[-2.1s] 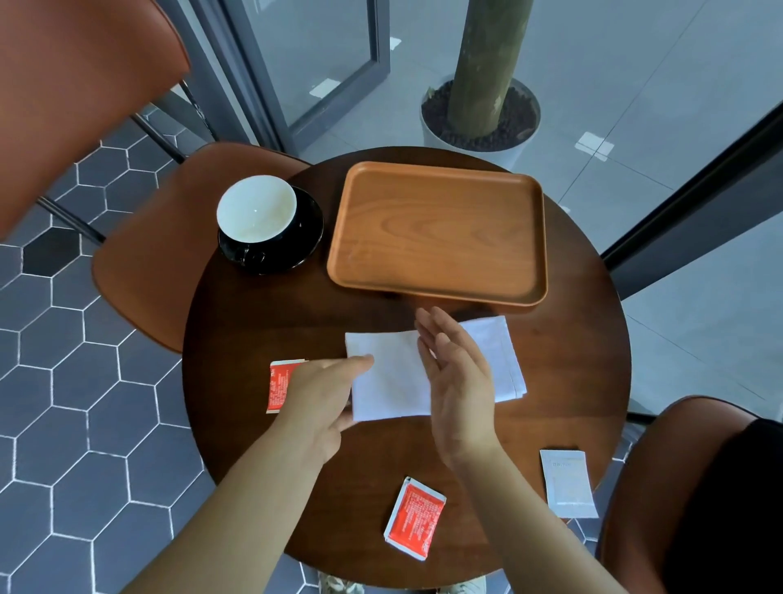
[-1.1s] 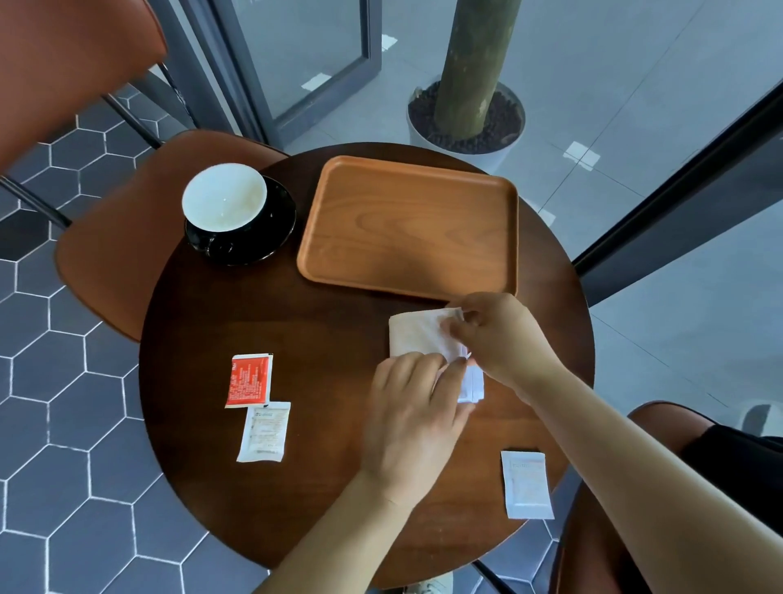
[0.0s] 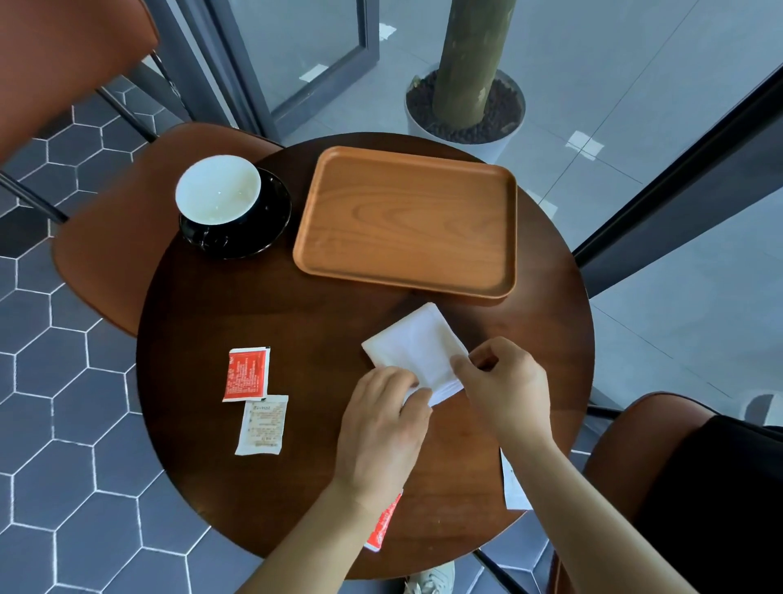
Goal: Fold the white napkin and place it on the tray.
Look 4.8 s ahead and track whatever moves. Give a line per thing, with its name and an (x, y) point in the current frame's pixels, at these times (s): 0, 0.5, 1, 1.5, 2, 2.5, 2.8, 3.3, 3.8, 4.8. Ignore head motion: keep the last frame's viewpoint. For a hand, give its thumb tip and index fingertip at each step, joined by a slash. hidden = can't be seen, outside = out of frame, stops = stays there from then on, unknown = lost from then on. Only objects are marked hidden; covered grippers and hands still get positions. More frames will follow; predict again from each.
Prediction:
white napkin: (418, 355) (422, 353) (421, 353) (419, 355) (420, 354) (429, 344) (422, 347) (416, 324) (369, 259) (381, 227)
left hand: (425, 413)/(420, 396) (418, 377)/(406, 335) (429, 379)/(404, 327) (403, 377)/(374, 348) (394, 370)/(391, 376) (401, 357)/(396, 349) (390, 351)/(386, 340) (380, 331)/(375, 317) (320, 253)/(321, 238) (349, 242)/(356, 239)
right hand: (463, 357)/(468, 368) (452, 374)/(439, 327) (440, 360)/(435, 313) (474, 355)/(477, 334) (466, 367)/(467, 373) (457, 359)/(468, 362) (454, 365)/(464, 355) (450, 339)/(461, 323) (393, 268)/(407, 254) (392, 252)/(397, 237)

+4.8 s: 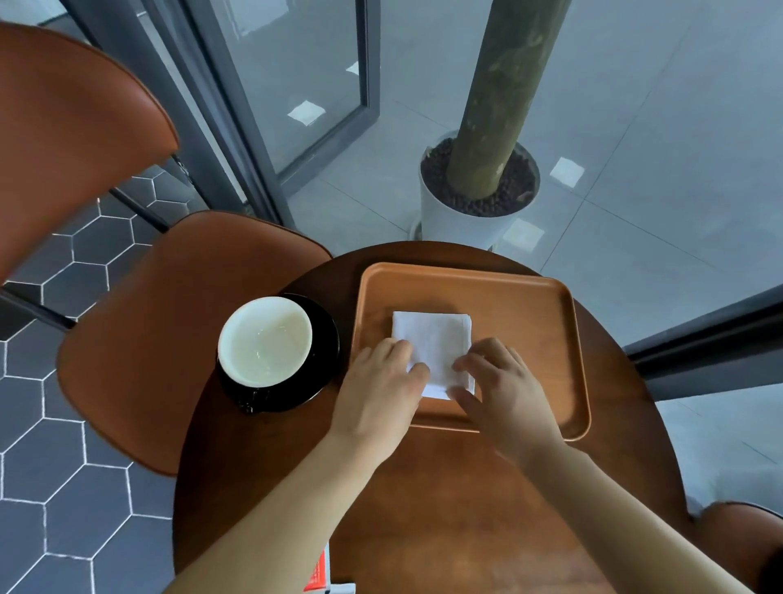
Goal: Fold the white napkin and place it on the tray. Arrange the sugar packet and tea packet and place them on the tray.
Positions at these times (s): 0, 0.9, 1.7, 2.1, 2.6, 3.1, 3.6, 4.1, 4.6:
white napkin: (433, 352) (407, 304) stops
brown and white sugar packet: (343, 589) (343, 589) (343, 589) (343, 589) (343, 589) outside outside (440, 591) (368, 575)
brown and white sugar packet: outside outside outside outside outside outside (476, 556) (478, 555) (500, 575)
red tea packet: (318, 571) (318, 571) (318, 571) (318, 571) (318, 571) (374, 557) (394, 548) (423, 542) (422, 543)
left hand: (408, 382)/(413, 374) (387, 335)/(388, 322) (387, 383)/(382, 358) (351, 497)/(352, 463) outside/(330, 589) outside/(392, 582) outside/(406, 584) outside/(431, 590) (342, 579)/(333, 549)
right hand: (453, 388)/(456, 370) (426, 334)/(430, 323) (429, 367)/(436, 340) (447, 495)/(453, 458) outside outside/(464, 571) outside/(479, 572) outside/(497, 570) outside

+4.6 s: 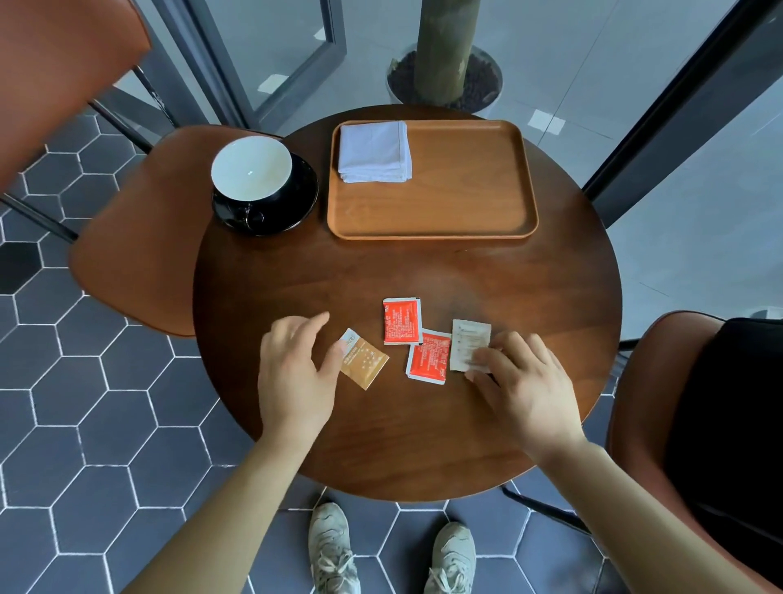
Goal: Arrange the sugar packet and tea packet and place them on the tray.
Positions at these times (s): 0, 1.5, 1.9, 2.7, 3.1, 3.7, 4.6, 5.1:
brown and white sugar packet: (361, 359) (330, 362) (322, 362) (334, 363) hidden hidden hidden hidden
brown and white sugar packet: (470, 345) (356, 362) (337, 355) (330, 362) (333, 366) (343, 330) (369, 200) (362, 213)
left hand: (336, 347)/(327, 328) (317, 399)/(321, 370) (316, 400)/(318, 369) (314, 398)/(314, 369) (317, 406)/(315, 372) (292, 345)/(292, 319) (324, 289)/(302, 259) (325, 289)/(302, 259)
right hand: (480, 364)/(490, 361) (370, 377)/(368, 365) (352, 377)/(355, 363) (348, 350)/(354, 359) (347, 351)/(345, 370) (356, 318)/(357, 337) (378, 191)/(383, 205) (372, 203)/(376, 213)

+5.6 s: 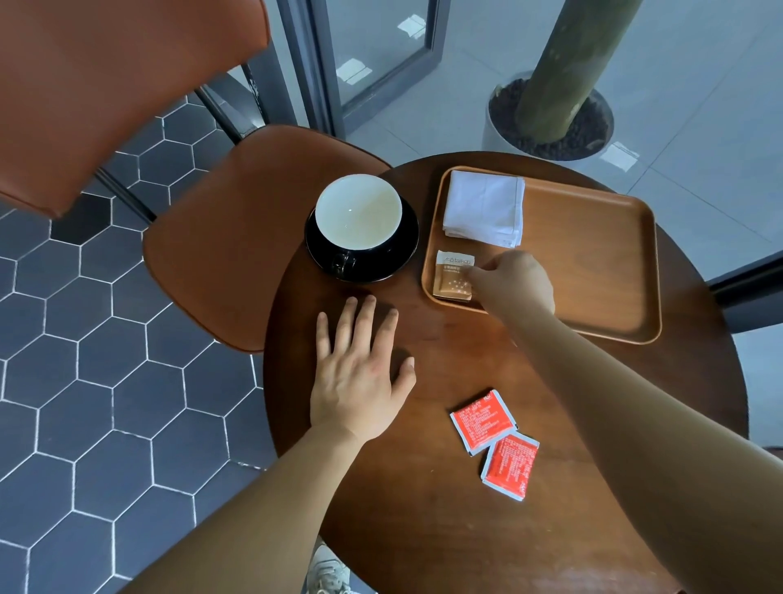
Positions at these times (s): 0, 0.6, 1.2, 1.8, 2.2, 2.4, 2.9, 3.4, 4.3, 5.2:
red tea packet: (483, 421) (483, 421) (495, 428) (453, 430) (453, 429) (455, 431) (452, 431) (454, 430) (446, 435) (455, 428)
red tea packet: (510, 464) (510, 464) (509, 466) (568, 449) (568, 450) (566, 457) (575, 472) (560, 461) (454, 429) (459, 437)
left hand: (405, 354)/(385, 312) (405, 355)/(387, 313) (498, 430)/(510, 387) (440, 467)/(442, 440) (452, 455)/(442, 408) (456, 462)/(440, 407) (443, 457)/(430, 408) (441, 454)/(429, 408) (414, 440)/(411, 418) (446, 422)/(440, 414)
right hand: (468, 268)/(474, 280) (506, 315)/(508, 319) (514, 472)/(528, 438) (565, 506)/(584, 512) (568, 459)/(581, 421) (562, 454)/(590, 442) (591, 464)/(603, 473) (554, 462)/(580, 462) (462, 423)/(476, 410) (467, 434)/(478, 418)

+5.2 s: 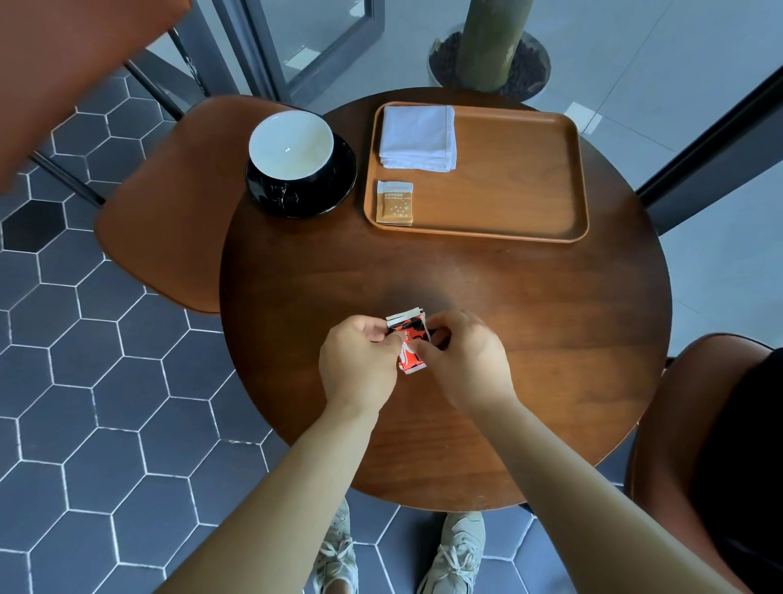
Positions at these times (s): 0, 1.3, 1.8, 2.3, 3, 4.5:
red tea packet: (407, 338) (442, 262) (444, 198) (442, 207) (442, 208) (428, 209)
red tea packet: (410, 342) (442, 265) (445, 197) (442, 205) (442, 202) (428, 204)
left hand: (397, 330)/(391, 325) (389, 273)/(361, 239) (389, 273)/(360, 241) (387, 273)/(360, 241) (397, 246)/(389, 214) (402, 235)/(395, 211)
right hand: (418, 340)/(428, 326) (455, 254)/(457, 258) (455, 188)/(461, 192) (457, 192)/(468, 200) (445, 195)/(453, 177) (441, 196)/(455, 193)

